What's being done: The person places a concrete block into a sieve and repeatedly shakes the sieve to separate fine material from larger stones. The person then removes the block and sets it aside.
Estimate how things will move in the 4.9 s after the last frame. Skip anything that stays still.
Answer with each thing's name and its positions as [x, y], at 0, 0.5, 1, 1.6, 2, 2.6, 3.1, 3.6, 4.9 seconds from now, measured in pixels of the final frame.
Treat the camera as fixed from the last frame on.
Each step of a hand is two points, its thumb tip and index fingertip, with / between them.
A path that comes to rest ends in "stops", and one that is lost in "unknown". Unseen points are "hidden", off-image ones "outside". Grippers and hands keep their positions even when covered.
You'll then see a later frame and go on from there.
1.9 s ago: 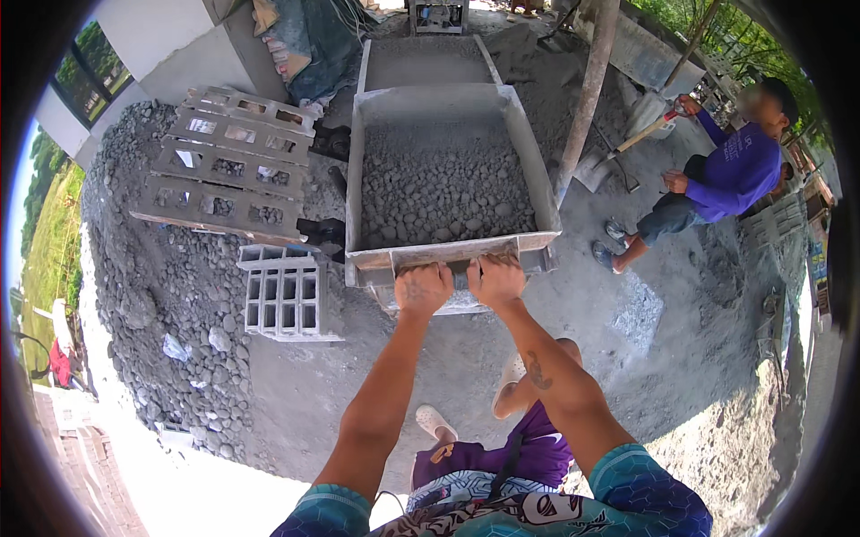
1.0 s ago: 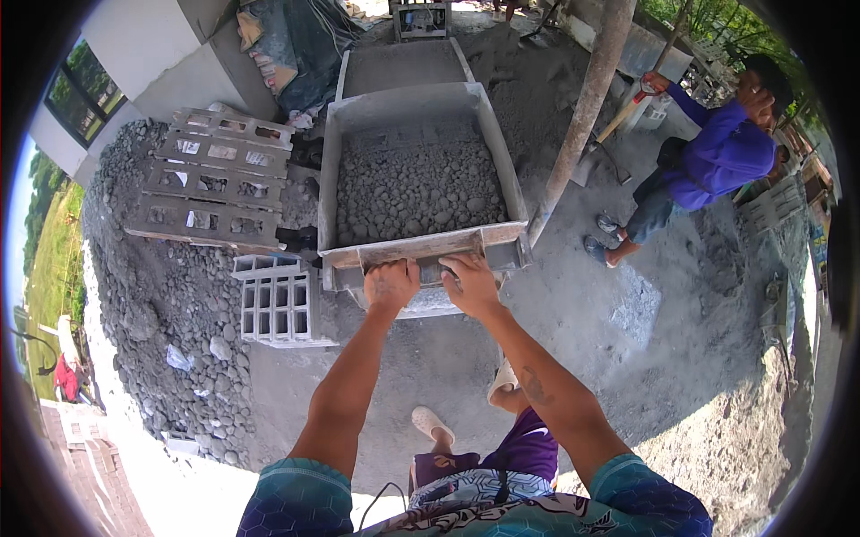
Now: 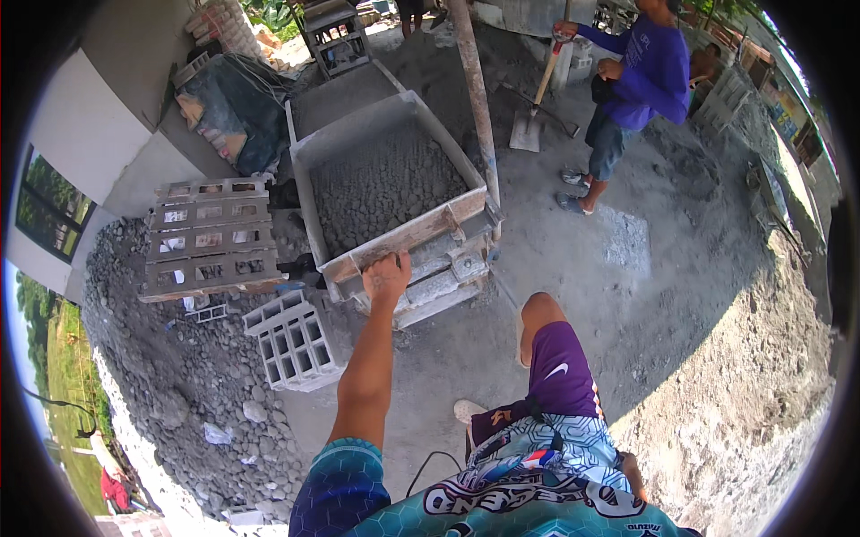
metal feed box with concrete mix: [386, 185] [384, 184] [386, 184] [391, 175] [372, 191] [378, 192] [366, 154] [360, 132] [346, 118]
left hand: [404, 253]/[394, 261] [405, 251]/[390, 257] [411, 249]/[399, 252] [429, 240]/[420, 253] [419, 248]/[415, 261] [406, 264]/[402, 269] [377, 209]/[377, 221] [370, 194]/[367, 206] [359, 162]/[359, 175]
right hand: [613, 452]/[610, 455] [625, 374]/[620, 377] [626, 471]/[623, 474] [558, 328]/[560, 325] [560, 366]/[559, 352] [421, 264]/[428, 256] [395, 205]/[404, 208] [381, 183]/[394, 191] [371, 156]/[385, 163]

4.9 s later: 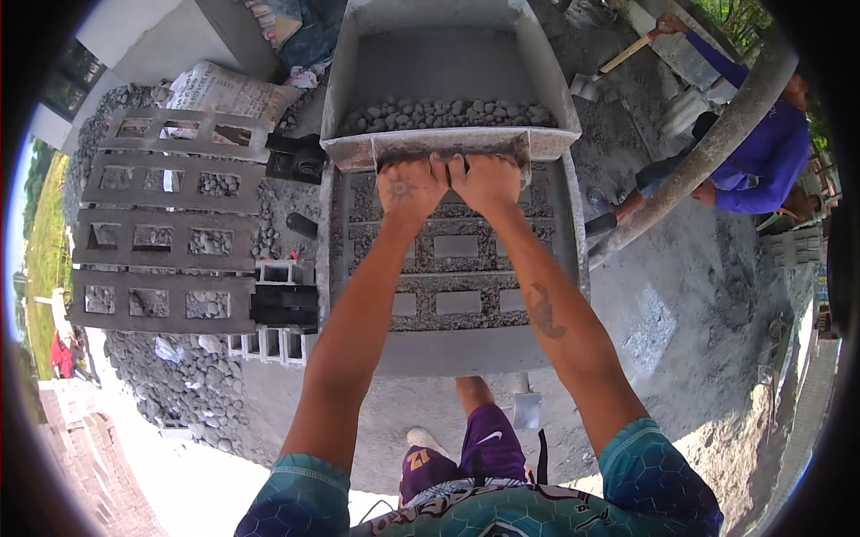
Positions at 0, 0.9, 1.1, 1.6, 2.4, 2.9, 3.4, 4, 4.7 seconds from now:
metal feed box with concrete mix: [447, 81] [469, 270] [463, 248] [462, 240] [457, 261] [447, 274] [467, 264] [457, 93] [466, 271]
left hand: [437, 165]/[429, 183] [443, 378]/[432, 375] [439, 363]/[429, 363] [436, 351]/[423, 352] [448, 353]/[436, 351] [421, 354]/[397, 334] [426, 375]/[392, 376] [420, 169]/[384, 171] [429, 369]/[394, 365]
right hand: [461, 165]/[475, 181] [467, 375]/[479, 369] [463, 365]/[476, 360] [468, 374]/[473, 362] [479, 374]/[482, 355] [474, 378]/[484, 359] [474, 391]/[487, 397] [464, 194]/[478, 211] [476, 375]/[488, 375]

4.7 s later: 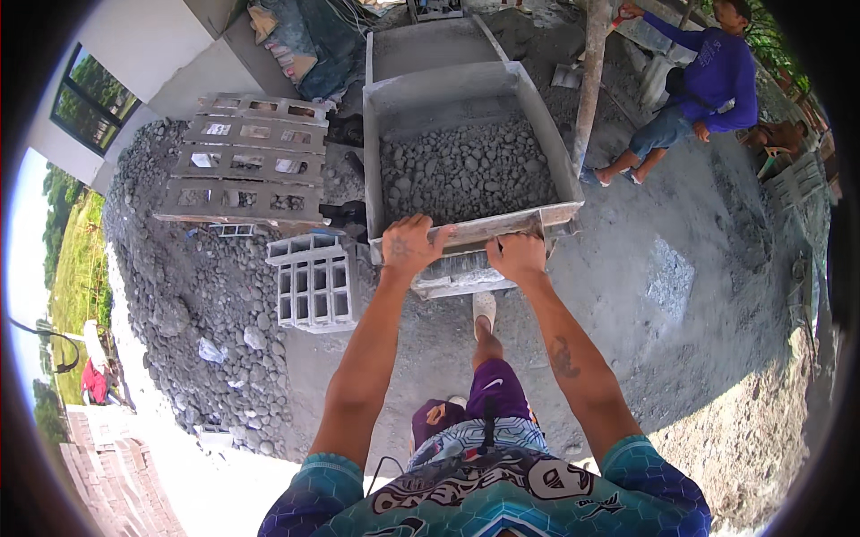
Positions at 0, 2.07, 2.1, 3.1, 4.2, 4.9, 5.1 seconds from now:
metal feed box with concrete mix: [465, 156] [444, 68] [442, 65] [468, 159] [462, 155] [462, 142] [464, 99]
left hand: [451, 229]/[426, 233] [437, 156]/[414, 161] [431, 136]/[410, 141] [454, 226]/[427, 228] [457, 206]/[427, 215] [450, 237]/[423, 241] [453, 200]/[426, 206]
right hand: [491, 245]/[503, 251] [470, 174]/[485, 181] [464, 154]/[479, 161] [491, 237]/[503, 242] [494, 219]/[503, 223] [494, 254]/[505, 255] [495, 220]/[506, 224]

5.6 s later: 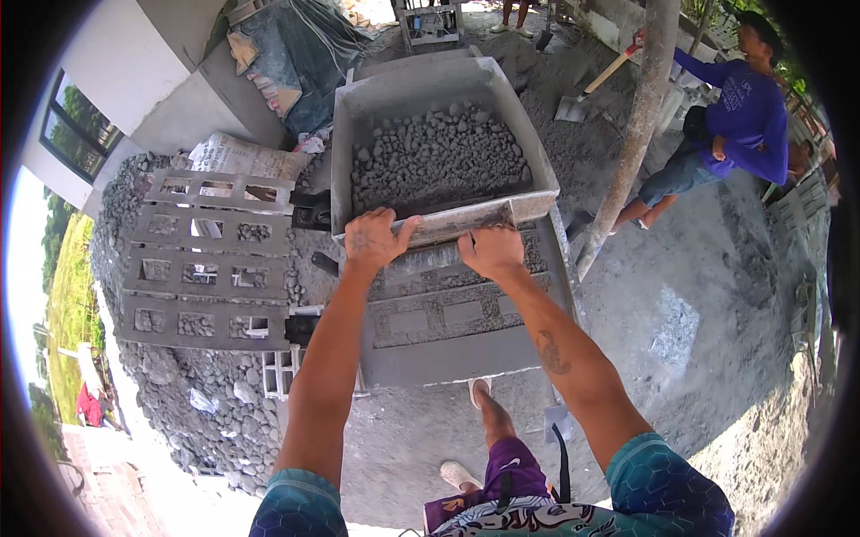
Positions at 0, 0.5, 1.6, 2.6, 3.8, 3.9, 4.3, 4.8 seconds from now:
metal feed box with concrete mix: [439, 150] [479, 301] [424, 91] [423, 72] stops
hinged metal press plate with rectangular holes: [208, 255] [208, 255] [208, 255] [201, 246] [609, 140] stops
left hand: [417, 217]/[387, 226] [451, 401]/[418, 402] [365, 238]/[369, 243] [122, 309]/[132, 290] [509, 157]/[504, 138] [512, 163]/[508, 143] [504, 160]/[500, 139] [539, 170]/[527, 148]
right hand: [466, 233]/[480, 246] [504, 406]/[513, 404] [445, 142]/[456, 159] [706, 452]/[709, 448] unknown

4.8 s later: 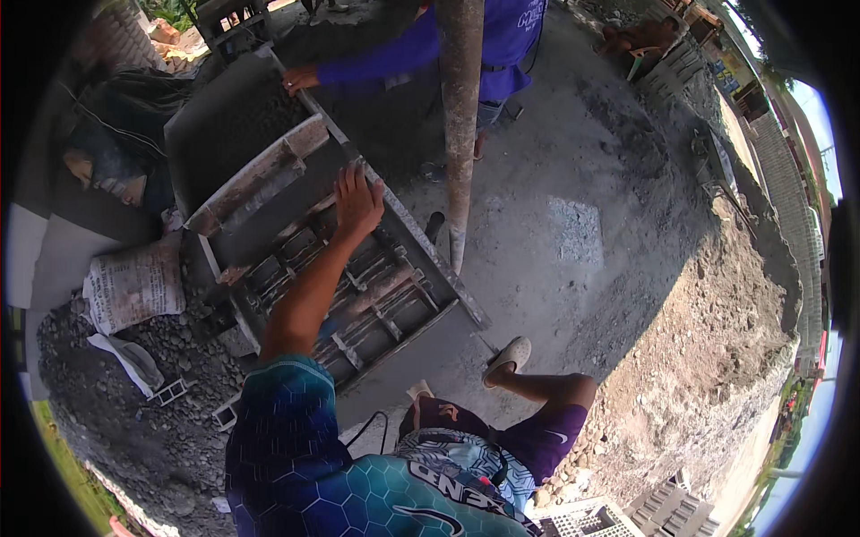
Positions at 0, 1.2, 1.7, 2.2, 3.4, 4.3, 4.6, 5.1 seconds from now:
hinged metal press plate with rectangular holes: [343, 295] [164, 392] [169, 432] stops
long metal lever bar: [460, 128] [460, 128] [460, 128] [460, 128] [630, 344] [513, 388] [528, 375] [526, 354]
left hand: [379, 186]/[360, 169] [166, 472]/[167, 442] [375, 482]/[386, 485] [375, 501]/[380, 500] [323, 515]/[333, 499] [576, 450]/[571, 448] [517, 428]/[517, 425] [350, 388]/[346, 388]
right hand: [608, 455]/[610, 453] [582, 391]/[580, 393] [601, 208]/[599, 205] outside unknown

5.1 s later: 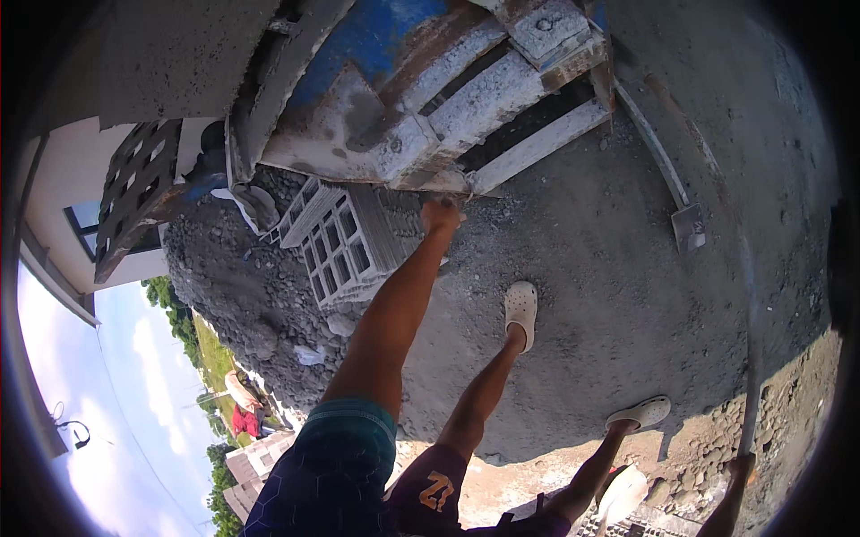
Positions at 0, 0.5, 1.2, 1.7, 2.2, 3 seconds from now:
long metal lever bar: [743, 255] [711, 257] [701, 255] [710, 260] [720, 223] hidden
left hand: [451, 202]/[449, 204] [223, 372]/[233, 362] [282, 220]/[336, 213] [427, 483]/[424, 477] [487, 468]/[494, 438] [208, 316]/[217, 318]
right hand: [737, 463]/[748, 453] [733, 462]/[744, 455] [727, 445]/[736, 439] [724, 450]/[733, 446] [716, 426]/[713, 419] unknown

